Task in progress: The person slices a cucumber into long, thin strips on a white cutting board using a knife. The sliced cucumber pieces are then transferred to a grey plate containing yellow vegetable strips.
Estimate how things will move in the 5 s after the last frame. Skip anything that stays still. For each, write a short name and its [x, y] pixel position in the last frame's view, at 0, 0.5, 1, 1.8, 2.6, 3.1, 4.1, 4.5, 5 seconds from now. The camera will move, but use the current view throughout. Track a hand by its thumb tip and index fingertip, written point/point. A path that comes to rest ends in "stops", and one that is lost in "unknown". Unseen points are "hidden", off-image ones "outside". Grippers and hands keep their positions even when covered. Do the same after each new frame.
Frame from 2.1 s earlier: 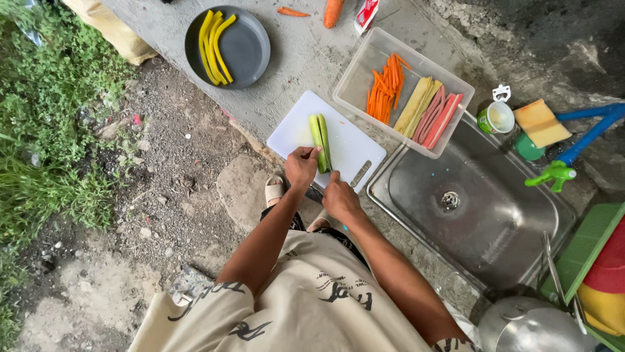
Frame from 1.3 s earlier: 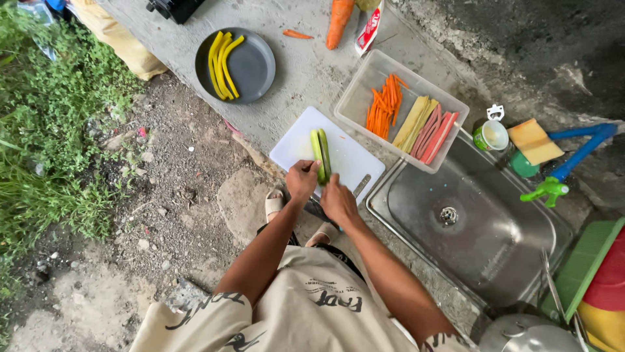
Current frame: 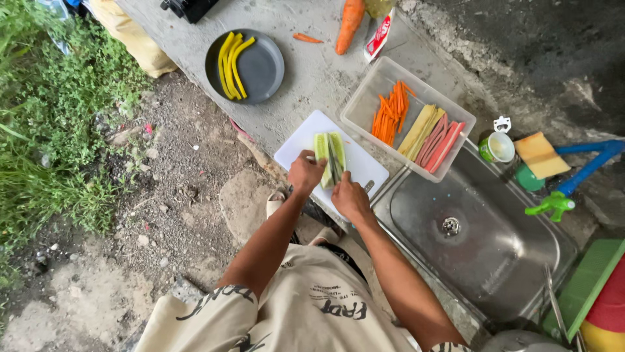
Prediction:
knife with blue handle: [337, 172] [335, 169] [336, 166] [328, 162] [322, 160] [325, 165] [332, 176] [334, 182] [342, 192]
left hand: [325, 161]/[313, 156] [325, 160]/[313, 155] [324, 159]/[313, 155] [315, 142]/[306, 143] [314, 143]/[309, 139] [315, 146]/[311, 141] [315, 147]/[313, 140] [322, 163]/[317, 158] [326, 166]/[320, 159]
right hand: [338, 186]/[346, 179] [336, 181]/[345, 171] [332, 182]/[345, 166] [322, 177]/[330, 173] [316, 171]/[331, 155] [323, 180]/[336, 162] [334, 195]/[342, 179] [335, 203]/[345, 181] [345, 211]/[352, 199]

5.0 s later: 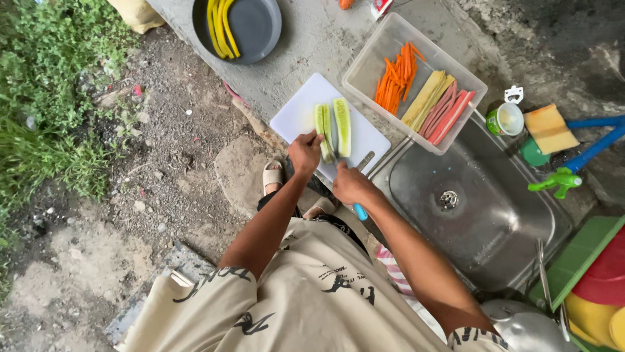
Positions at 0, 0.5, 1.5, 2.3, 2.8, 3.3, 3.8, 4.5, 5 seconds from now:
knife with blue handle: [336, 163] [342, 175] [359, 163] [332, 139] [316, 129] [316, 119] [314, 107] [315, 105] [319, 109]
long cucumber quarter: [320, 133] [321, 134] [304, 126] [288, 126] stops
long cucumber quarter: [328, 132] [329, 132] [323, 130] [297, 125] stops
long cucumber quarter: [340, 127] [340, 127] [340, 127] [340, 127] [317, 121] [315, 120] [313, 116] [315, 115] [318, 120]
long cucumber quarter: [346, 126] [346, 126] [346, 126] [346, 126] [324, 120] [321, 117] [319, 114] [321, 111] [324, 117]
left hand: [321, 136]/[315, 128] [320, 137]/[314, 130] [323, 130]/[323, 113] [304, 92]/[310, 84] [298, 90]/[315, 89] [295, 98]/[313, 91] [296, 100]/[314, 91] [300, 104]/[312, 96] [301, 112]/[314, 104]
right hand: [337, 183]/[346, 171] [345, 194]/[351, 188] [357, 176]/[363, 177] [329, 150]/[339, 147] [315, 140]/[323, 136] [315, 135]/[320, 130] [320, 122]/[322, 114] [322, 116]/[323, 111] [328, 122]/[329, 117]

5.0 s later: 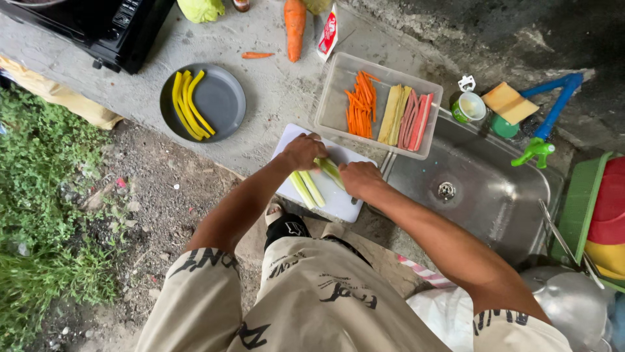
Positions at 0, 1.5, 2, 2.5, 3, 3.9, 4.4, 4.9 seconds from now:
knife with blue handle: [337, 169] [358, 184] [364, 190] [373, 197] [383, 211] [336, 173] [339, 172] [340, 177]
left hand: [317, 173]/[325, 162] [335, 185]/[345, 171] [336, 185]/[346, 170] [338, 186]/[347, 170] [334, 185]/[346, 161] [301, 173]/[301, 167] [289, 178]/[291, 167] [319, 176]/[326, 170]
right hand: [351, 179]/[348, 172] [366, 201]/[366, 187] [377, 206]/[373, 195] [390, 213]/[385, 204] [396, 225]/[400, 223] [346, 185]/[346, 176] [345, 181]/[349, 175] [343, 185]/[349, 184]

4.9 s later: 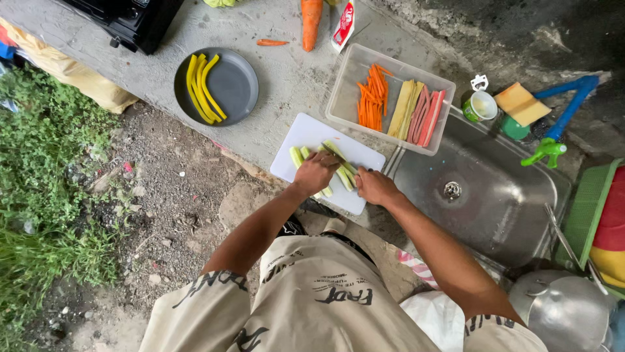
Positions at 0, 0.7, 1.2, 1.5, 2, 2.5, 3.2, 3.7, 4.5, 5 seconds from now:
knife with blue handle: [353, 171] [393, 201] [377, 222] [368, 224] [350, 222] [342, 216] [335, 215] [328, 209] [324, 205] [322, 206]
long cucumber quarter: [305, 173] [305, 173] [316, 180] [320, 180] [318, 179] [321, 179] [321, 181] [322, 181] [327, 181] [327, 174]
long cucumber quarter: [339, 171] [352, 165] stops
left hand: [332, 169]/[339, 164] [304, 177]/[309, 170] [327, 187]/[332, 179] [329, 187]/[332, 180] [325, 189]/[329, 186] [324, 186]/[328, 182] [324, 187]/[327, 183] [313, 181]/[316, 178] [310, 176]/[314, 172] [303, 167]/[305, 166]
right hand: [356, 179]/[362, 178] [397, 217]/[402, 211] [375, 237]/[377, 243] [366, 237]/[365, 243] [348, 235]/[340, 245] [337, 226]/[332, 235] [330, 223]/[325, 232] [324, 219]/[321, 228] [319, 217]/[315, 223] [319, 214]/[313, 224]

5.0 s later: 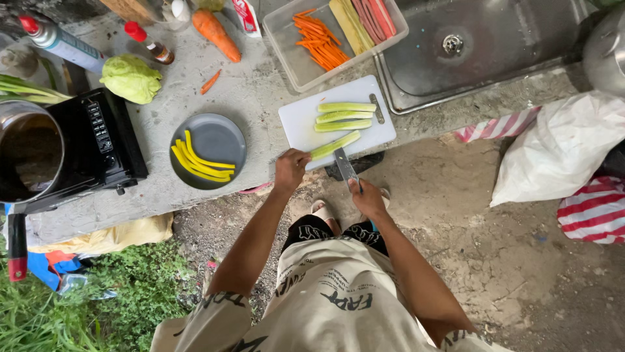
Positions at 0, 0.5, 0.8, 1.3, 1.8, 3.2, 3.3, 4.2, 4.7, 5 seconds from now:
knife with blue handle: [348, 172] [344, 168] [340, 162] [335, 167] [332, 175] [356, 205] [353, 209] [333, 229] [313, 228] [313, 222]
cucumber seed core scrap: hidden hidden hidden hidden hidden [259, 243] [255, 254] [264, 272] outside hidden
left hand: [307, 156]/[309, 155] [310, 156]/[313, 148] [310, 156]/[314, 148] [310, 157]/[311, 155] [338, 155]/[330, 140] [262, 218]/[270, 218] [251, 236]/[257, 235] [262, 264]/[267, 261] outside outside
right hand: [350, 180]/[354, 191] [349, 180]/[353, 190] [342, 169]/[347, 178] [338, 175]/[343, 181] [335, 179]/[340, 184] [360, 215]/[362, 228] [357, 218]/[361, 231] [334, 233]/[346, 243] [313, 231]/[329, 234] [314, 227]/[333, 229]

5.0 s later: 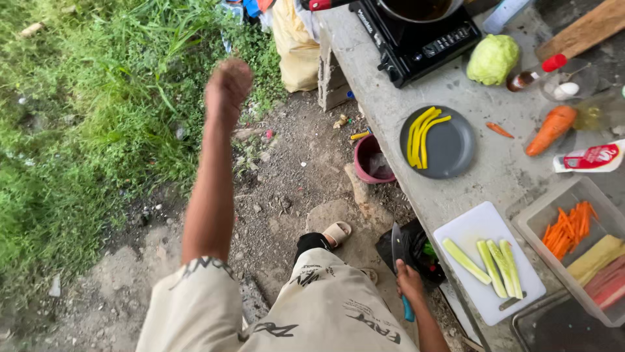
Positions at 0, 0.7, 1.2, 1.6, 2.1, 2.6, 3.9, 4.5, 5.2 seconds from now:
knife with blue handle: [399, 254] [431, 297] [476, 336] [492, 344] [506, 332] [505, 323] [494, 313] [490, 303] [483, 292]
long cucumber quarter: [466, 261] [468, 259] [477, 269] [471, 266] [484, 226] [487, 220] stops
long cucumber quarter: [491, 268] [491, 268] [491, 268] [491, 268] [491, 268] [472, 267] [465, 265] [469, 263] [470, 263]
left hand: [219, 65]/[232, 61] [458, 256]/[458, 255] [473, 275]/[484, 268] [477, 277]/[475, 269] [478, 233]/[480, 227] [496, 276]/[498, 279] [490, 280]/[492, 280] [479, 263]/[482, 263] [480, 262]/[479, 261]
right hand: [397, 257]/[398, 275] [427, 305]/[417, 313] [473, 351]/outside outside [500, 342]/[487, 349] [496, 333]/[480, 334] [491, 322]/[475, 325] [485, 310]/[469, 315] [480, 299]/[467, 302]

